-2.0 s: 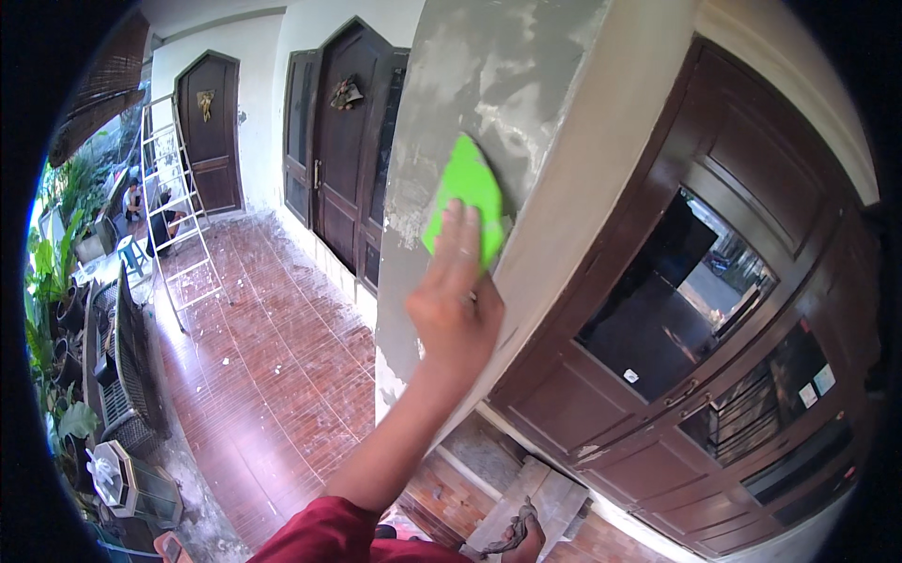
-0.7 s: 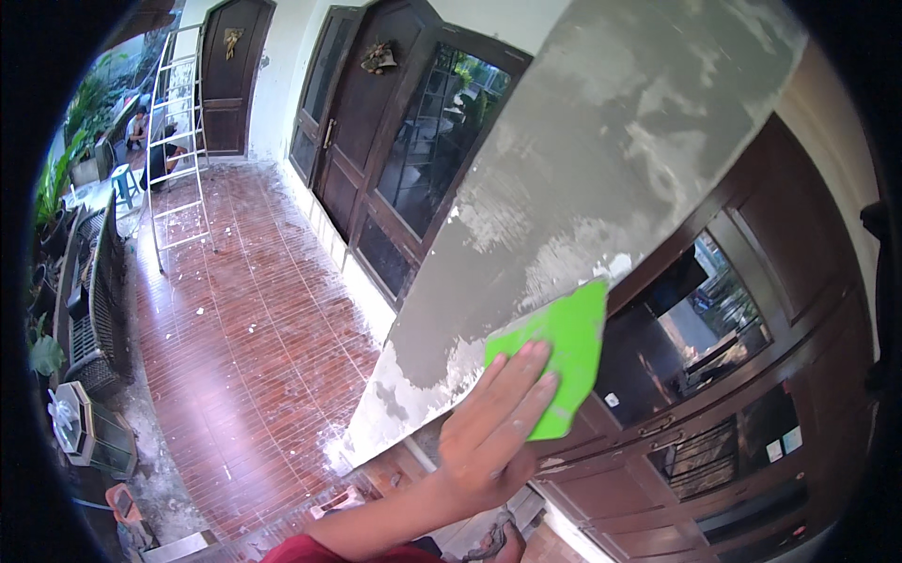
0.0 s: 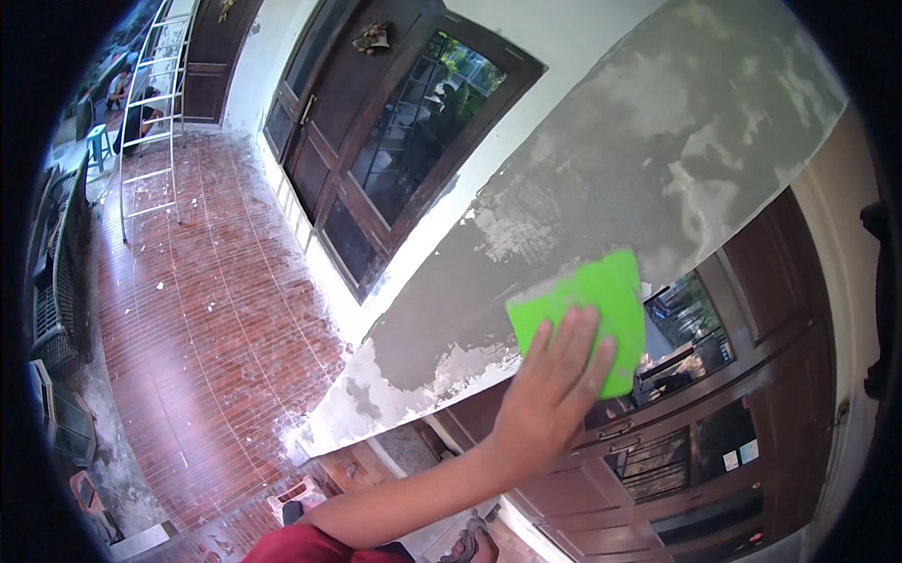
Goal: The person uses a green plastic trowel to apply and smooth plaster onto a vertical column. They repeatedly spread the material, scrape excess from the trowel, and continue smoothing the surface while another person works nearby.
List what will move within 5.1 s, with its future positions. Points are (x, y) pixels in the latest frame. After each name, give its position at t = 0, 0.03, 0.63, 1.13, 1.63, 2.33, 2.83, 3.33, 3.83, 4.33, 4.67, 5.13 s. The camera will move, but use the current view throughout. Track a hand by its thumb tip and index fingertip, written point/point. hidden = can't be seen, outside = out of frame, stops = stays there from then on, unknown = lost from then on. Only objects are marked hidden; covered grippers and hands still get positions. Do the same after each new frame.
green plastic trowel: (581, 321) (586, 336) (561, 250) (471, 310) (446, 242) (595, 351) (574, 220) (551, 334) (620, 312) (465, 315) (414, 256) (571, 312)
plaster-covered metal trowel: (464, 542) (463, 542) (466, 543) (458, 548) (473, 532) (475, 522) (479, 530) (451, 539) (446, 542) (453, 536) (445, 535) (441, 537)
left hand: (562, 390)/(611, 331) (560, 400)/(610, 346) (557, 335)/(594, 257) (448, 340)/(442, 301) (437, 282)/(433, 238) (554, 398)/(593, 359) (539, 295)/(586, 229) (501, 396)/(548, 337) (592, 376)/(652, 324) (404, 329)/(412, 287) (401, 301)/(395, 248) (546, 367)/(601, 332)
right hand: (477, 528)/(470, 520) (478, 527)/(471, 519) (476, 533)/(469, 523) (469, 536)/(462, 528) (488, 520)/(478, 511) (493, 497)/(485, 498) (493, 514)/(485, 510) (470, 524)/(465, 513) (465, 526)/(461, 514) (472, 521)/(465, 512) (460, 521)/(453, 513) (455, 522)/(448, 514)

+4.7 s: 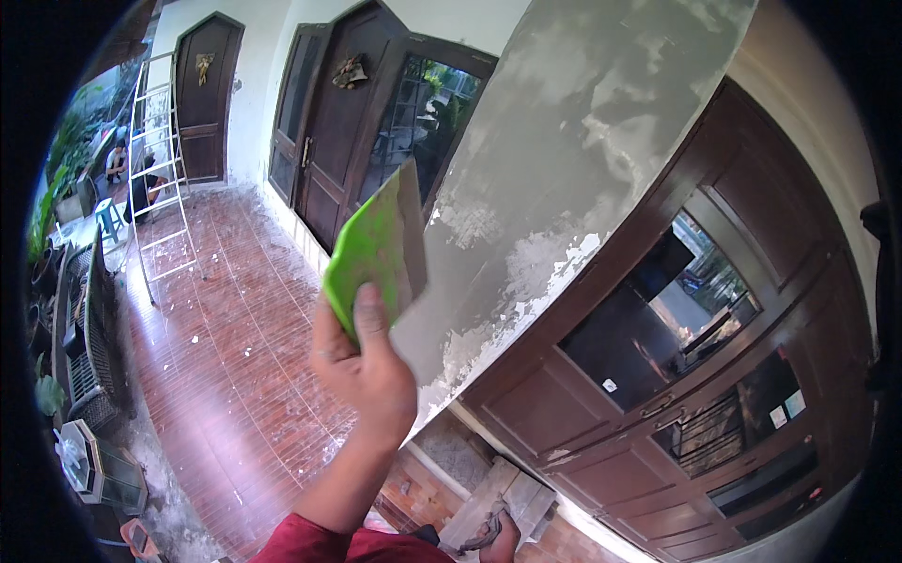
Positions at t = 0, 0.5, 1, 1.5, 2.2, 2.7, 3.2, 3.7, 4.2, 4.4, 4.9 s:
green plastic trowel: (376, 253) (538, 280) (455, 218) (485, 335) (567, 274) (476, 211) (574, 262) (409, 237) (553, 237) (592, 305) (486, 187)
left hand: (373, 289)/(361, 250) (530, 336)/(566, 291) (451, 285)/(461, 225) (477, 360)/(468, 322) (561, 337)/(596, 289) (458, 270)/(481, 222) (570, 322)/(611, 275) (374, 249)/(379, 215) (574, 310)/(599, 254) (580, 379)/(625, 328) (500, 238)/(511, 173)

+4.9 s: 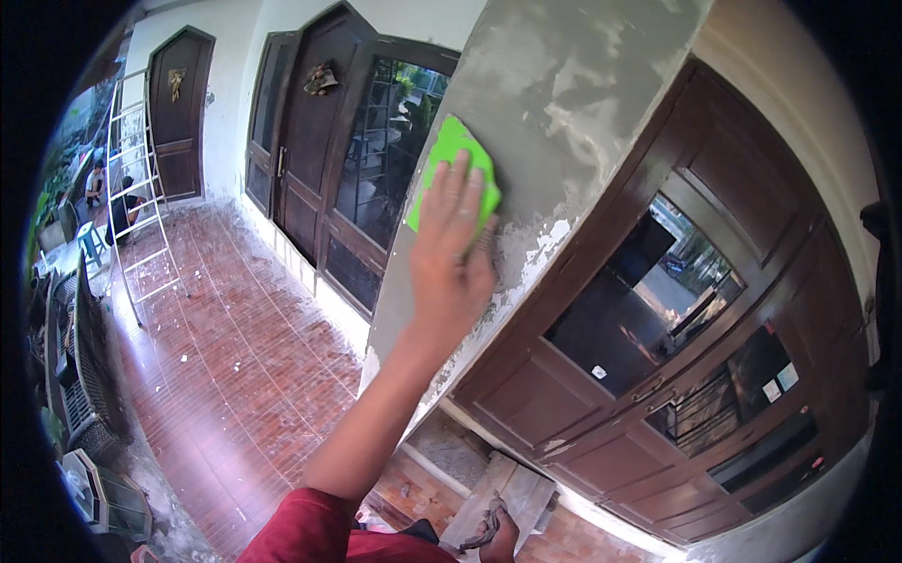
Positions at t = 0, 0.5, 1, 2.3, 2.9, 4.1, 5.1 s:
green plastic trowel: (452, 183) (554, 312) (439, 206) (532, 317) (424, 228) (530, 301) (552, 319)
left hand: (471, 232)/(476, 167) (538, 375)/(579, 328) (479, 255)/(475, 201) (529, 377)/(557, 335) (464, 271)/(448, 224) (540, 366)/(558, 314) (540, 371)/(552, 324)

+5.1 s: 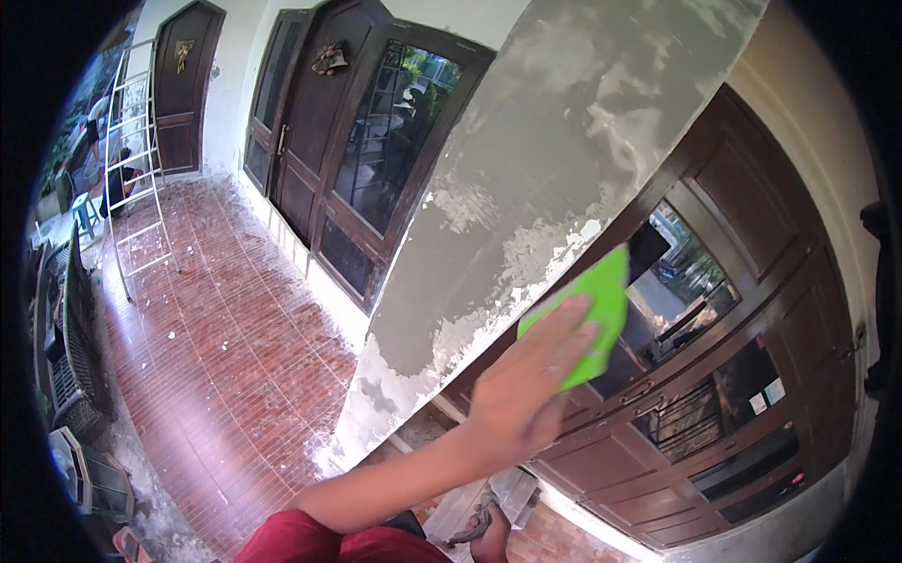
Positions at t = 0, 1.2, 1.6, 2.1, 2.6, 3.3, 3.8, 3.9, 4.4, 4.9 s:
green plastic trowel: (579, 318) (424, 461) (423, 456) (418, 459) (412, 463) (399, 454) (373, 361) (378, 298) (556, 199) (482, 267)
plaster-covered metal trowel: (476, 518) (477, 502) (476, 501) (474, 477) (483, 452) (527, 455) (498, 494) (496, 502) (512, 503) (504, 502)
left hand: (563, 369)/(581, 323) (386, 436)/(407, 427) (389, 431)/(407, 423) (384, 433)/(404, 425) (376, 435)/(395, 429) (351, 425)/(376, 419) (318, 362)/(336, 336) (331, 314)/(338, 284) (563, 264)/(589, 194) (474, 315)/(464, 266)
right hand: (491, 502)/(483, 496) (499, 516)/(482, 485) (497, 513)/(485, 488) (498, 485)/(488, 459) (499, 460)/(492, 439) (537, 429)/(531, 426) (522, 468)/(500, 467) (519, 471)/(500, 470) (530, 477)/(517, 481) (521, 468)/(508, 470)

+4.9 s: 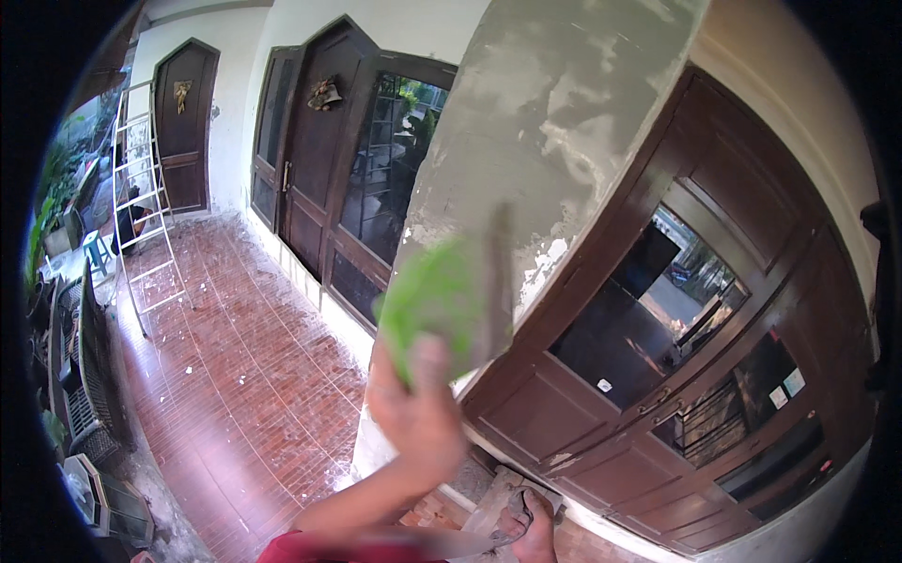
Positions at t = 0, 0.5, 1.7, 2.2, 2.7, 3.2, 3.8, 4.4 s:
green plastic trowel: (445, 298) (346, 246) (459, 181) (553, 333) (467, 239) (493, 300) (539, 330) (436, 251)
plaster-covered metal trowel: (510, 521) (515, 526) (509, 531) (510, 527) (509, 531) (505, 526) (500, 530) (515, 541)
left hand: (439, 343)/(430, 298) (319, 281)/(316, 247) (462, 236)/(456, 170) (536, 390)/(565, 344) (484, 293)/(491, 235) (480, 355)/(495, 305) (545, 391)/(571, 350) (449, 305)/(458, 255)
right hand: (526, 486)/(513, 489) (532, 494)/(521, 492) (523, 498)/(515, 502) (524, 496)/(517, 502) (527, 499)/(516, 497) (520, 498)/(512, 510) (516, 500)/(511, 511) (535, 509)/(524, 519)

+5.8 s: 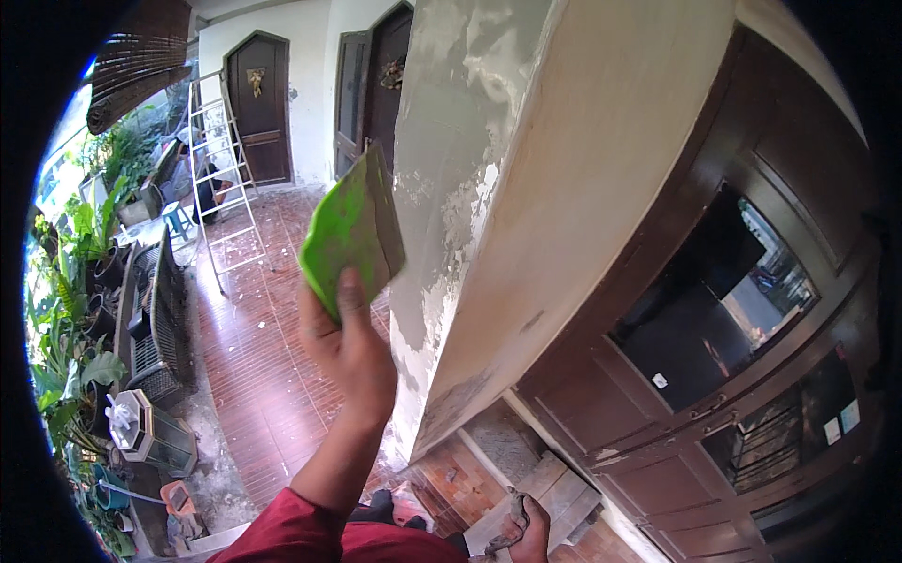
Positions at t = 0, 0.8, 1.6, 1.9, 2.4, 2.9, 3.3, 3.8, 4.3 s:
green plastic trowel: (352, 236) (449, 216) (486, 270) (441, 249) (446, 298) (517, 332) (495, 201) (416, 204) (498, 314)
plaster-covered metal trowel: (509, 525) (531, 528) (540, 546) (544, 546) (546, 543) (539, 544) stops
left hand: (349, 275)/(337, 243) (447, 280)/(441, 219) (489, 328)/(502, 279) (453, 300)/(446, 256) (456, 336)/(441, 306) (495, 381)/(509, 338) (499, 265)/(517, 212) (438, 262)/(429, 210) (488, 362)/(497, 322)
right hand: (529, 494)/(518, 503) (556, 500)/(542, 507) (564, 521)/(552, 512) (567, 522)/(555, 515) (568, 514)/(556, 524) (562, 520)/(550, 525) (563, 525)/(551, 523) (560, 526)/(549, 517) (557, 524)/(544, 519)

